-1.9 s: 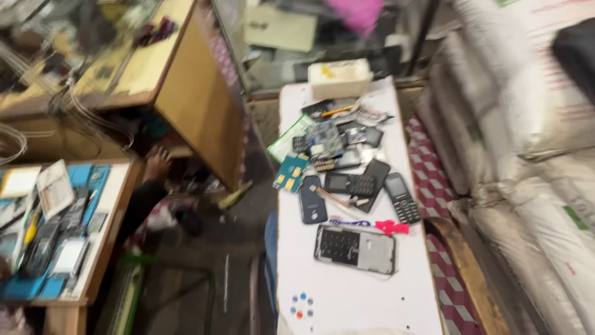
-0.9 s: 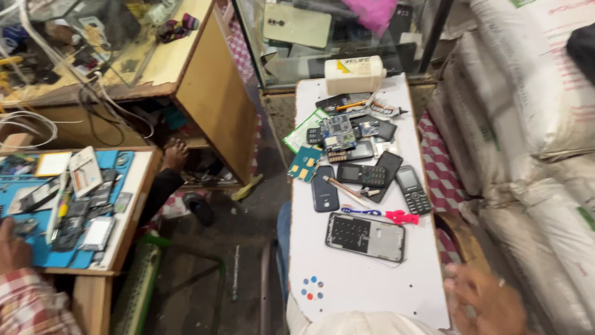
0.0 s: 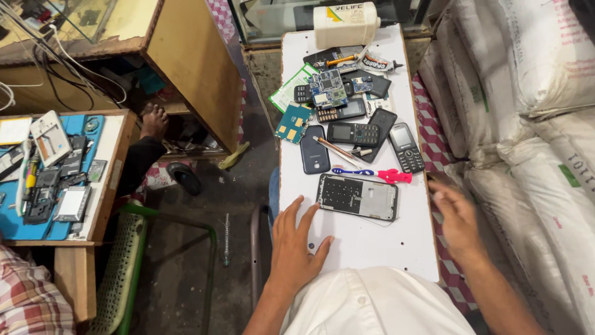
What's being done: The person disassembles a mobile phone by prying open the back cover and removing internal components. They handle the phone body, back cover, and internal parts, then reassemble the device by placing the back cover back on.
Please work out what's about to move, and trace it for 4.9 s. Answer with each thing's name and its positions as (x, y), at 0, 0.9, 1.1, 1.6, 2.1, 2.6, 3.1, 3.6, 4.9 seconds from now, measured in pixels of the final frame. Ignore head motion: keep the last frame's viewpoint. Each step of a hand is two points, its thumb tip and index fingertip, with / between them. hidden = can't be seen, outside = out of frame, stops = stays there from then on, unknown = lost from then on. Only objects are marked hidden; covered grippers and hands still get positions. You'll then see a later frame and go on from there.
black and silver smartphone frame: (358, 197) (359, 202) (359, 202) (358, 204) (362, 214) (361, 211) (358, 211) (361, 211) (355, 222)
thin copper-coloured screwdriver: (337, 150) (325, 142) (345, 135) (396, 191) (391, 182) (386, 111) (343, 111) (353, 112) (353, 112)
left hand: (330, 237)/(317, 203) (348, 224)/(329, 181) (350, 227)/(329, 186) (348, 228)/(330, 186) (350, 237)/(338, 196) (349, 237)/(334, 195) (346, 237)/(332, 194) (349, 235)/(335, 193) (345, 248)/(330, 205)
right hand: (438, 194)/(430, 184) (338, 143)/(329, 132) (351, 143)/(346, 131) (383, 188)/(390, 187) (383, 180)/(384, 172) (380, 109)/(380, 102) (348, 114)/(349, 105) (336, 152)/(325, 148) (334, 157)/(327, 150)

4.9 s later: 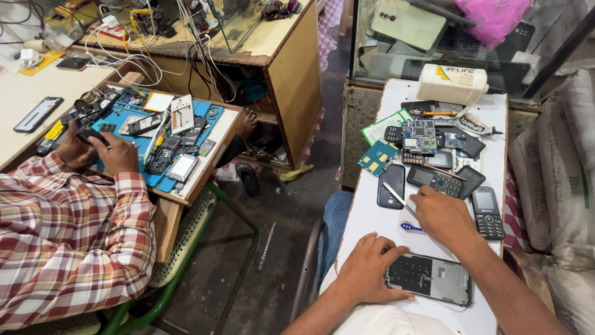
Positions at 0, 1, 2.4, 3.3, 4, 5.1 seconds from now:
left hand: (412, 299)/(407, 251) (413, 298)/(408, 250) (393, 270)/(396, 266) (403, 289)/(408, 263) (402, 286)/(408, 260) (400, 303)/(408, 261)
right hand: (419, 208)/(412, 200) (427, 211)/(429, 206) (475, 269)/(477, 264) (441, 244)/(443, 241) (415, 273)/(417, 273) (398, 299)/(400, 293)

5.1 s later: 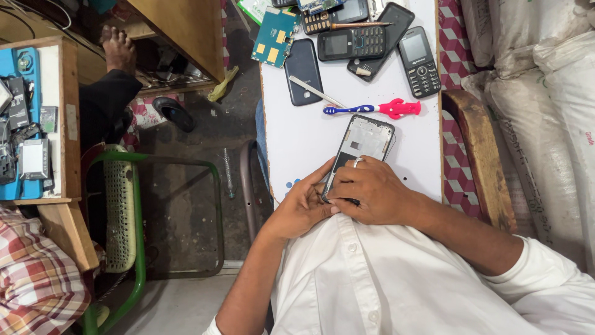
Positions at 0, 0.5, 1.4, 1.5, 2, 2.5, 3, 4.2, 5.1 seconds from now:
black and silver smartphone frame: (358, 160) (357, 165) (366, 160) (356, 150) (328, 125) (353, 186) (355, 169) (358, 151) (348, 155)
small metal blade: hidden hidden hidden hidden hidden (372, 143) (370, 118) hidden hidden
left hand: (338, 208)/(337, 159) (333, 195)/(333, 162) (340, 200)/(339, 156) (341, 193)/(330, 148) (347, 182)/(320, 147) (337, 146)/(388, 158) (337, 141)/(373, 132) (331, 128)/(357, 134) (326, 132)/(355, 134)
right hand: (334, 207)/(334, 200) (386, 142)/(387, 138) (425, 130)/(424, 118) (424, 133)/(422, 121) (382, 136)/(381, 131) (385, 134)/(379, 130) (379, 117)/(377, 108) (341, 165)/(345, 160) (330, 178)/(331, 171)

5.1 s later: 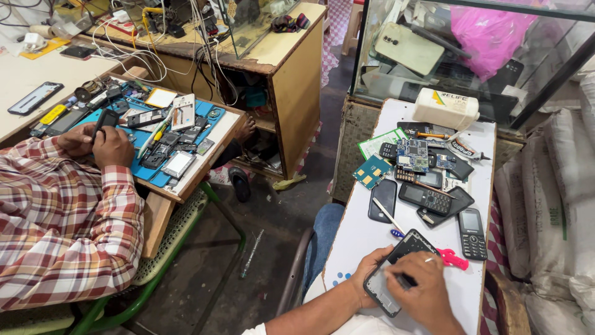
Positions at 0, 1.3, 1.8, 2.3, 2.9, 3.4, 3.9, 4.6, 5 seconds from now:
black and silver smartphone frame: (402, 272) (418, 268) (434, 298) (417, 288) (409, 265) (407, 266) (412, 263) (412, 253) (384, 243)
small metal blade: hidden hidden hidden hidden (446, 255) hidden hidden hidden (426, 270)
left hand: (389, 245)/(413, 257) (415, 274)/(409, 219) (380, 263)/(420, 250) (407, 262)/(434, 287) (390, 244)/(420, 256) (386, 243)/(421, 256) (388, 249)/(409, 262) (386, 235)/(418, 251) (390, 272)/(387, 221)
right hand: (388, 277)/(392, 271) (439, 272)/(437, 265) (461, 271)/(459, 269) (447, 256)/(444, 250) (450, 262)/(453, 256) (449, 261)/(452, 256) (392, 276)/(391, 268) (406, 277)/(407, 272) (436, 272)/(430, 268)

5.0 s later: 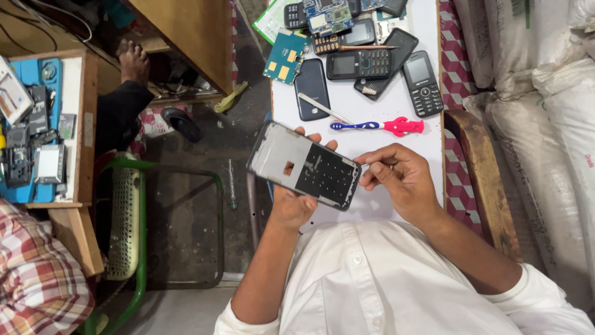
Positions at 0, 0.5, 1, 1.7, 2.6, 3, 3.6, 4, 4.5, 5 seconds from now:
black and silver smartphone frame: (305, 166) (314, 171) (322, 177) (350, 180) (351, 186) (347, 182) (345, 180) stops
small metal blade: (363, 167) (369, 161) hidden hidden (374, 163) (364, 173) (345, 190) (334, 200) hidden hidden
left hand: (318, 203)/(303, 131) (323, 204)/(303, 136) (348, 200)/(315, 132) (331, 182)/(330, 142) (330, 165)/(368, 169) (326, 165)/(365, 171) (324, 163)/(358, 184) (324, 164)/(357, 155) (321, 165)/(353, 152) (327, 163)/(353, 146)
right hand: (374, 165)/(368, 163) (383, 156)/(377, 154) (384, 155)/(379, 149) (399, 150)/(395, 146) (378, 163)/(378, 158) (374, 174)/(371, 166) (335, 215)/(331, 207) (341, 203)/(339, 196) (334, 212)/(333, 204) (338, 189)/(341, 184)

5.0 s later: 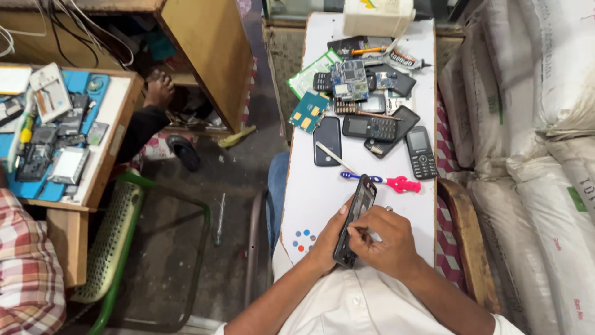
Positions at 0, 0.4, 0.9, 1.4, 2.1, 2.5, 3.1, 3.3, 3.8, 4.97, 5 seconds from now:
small metal blade: hidden hidden hidden hidden (384, 189) (370, 189) hidden hidden hidden hidden hidden
left hand: (344, 205)/(366, 194) (343, 203)/(369, 202) (344, 203)/(369, 201) (344, 204)/(367, 199) (347, 209)/(368, 198) (344, 207)/(364, 196) (355, 212)/(368, 194) stops
right hand: (353, 229)/(357, 225) (359, 208)/(364, 205) (361, 205)/(368, 208) (368, 195)/(373, 195) (388, 179)/(391, 181) (375, 193)/(376, 187) (370, 206)/(375, 204) (376, 190)/(381, 189) (367, 213)/(373, 211) (368, 202)/(374, 201) (368, 203)/(374, 202)

